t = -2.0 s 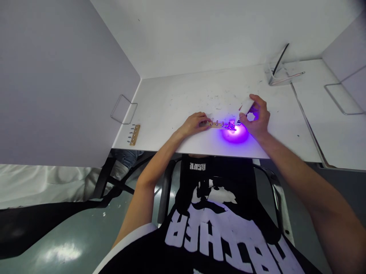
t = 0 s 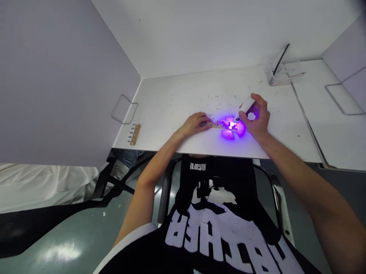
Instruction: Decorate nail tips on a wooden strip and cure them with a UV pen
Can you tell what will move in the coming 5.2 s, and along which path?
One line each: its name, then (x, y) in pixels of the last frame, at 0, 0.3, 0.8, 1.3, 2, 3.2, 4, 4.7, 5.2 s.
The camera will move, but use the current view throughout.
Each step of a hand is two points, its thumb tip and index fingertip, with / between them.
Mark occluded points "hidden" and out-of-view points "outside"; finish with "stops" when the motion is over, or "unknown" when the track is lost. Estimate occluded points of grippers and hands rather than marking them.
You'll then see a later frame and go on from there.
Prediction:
white UV pen: (245, 109) (245, 108) (246, 110) (245, 107) (242, 109) (242, 109) (237, 111) (236, 112) (235, 113)
right hand: (240, 113)/(251, 95) (241, 113)/(252, 95) (241, 115)/(250, 97) (239, 113)/(253, 95) (233, 117)/(249, 97) (234, 117)/(248, 97) (233, 119)/(245, 101) (231, 120)/(243, 103) (230, 122)/(242, 104)

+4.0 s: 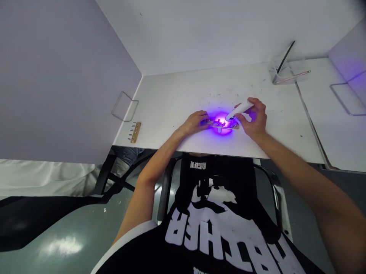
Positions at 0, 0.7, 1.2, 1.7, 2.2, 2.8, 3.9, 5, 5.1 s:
white UV pen: (240, 110) (238, 110) (237, 112) (238, 110) (238, 111) (231, 106) (228, 109) (225, 106) (221, 107)
right hand: (235, 118)/(248, 100) (233, 119)/(245, 102) (231, 121)/(245, 102) (232, 118)/(247, 101) (231, 120)/(247, 101) (225, 117)/(238, 96) (223, 118)/(234, 98) (220, 116)/(230, 96) (217, 117)/(226, 97)

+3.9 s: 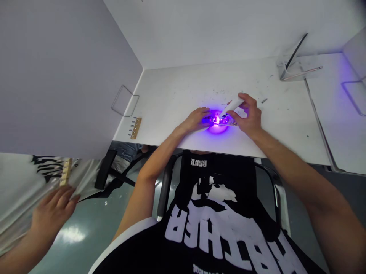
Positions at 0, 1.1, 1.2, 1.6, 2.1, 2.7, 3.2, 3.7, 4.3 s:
right hand: (226, 116)/(239, 95) (223, 113)/(235, 93) (221, 114)/(231, 93) (222, 112)/(233, 91) (221, 111)/(230, 91) stops

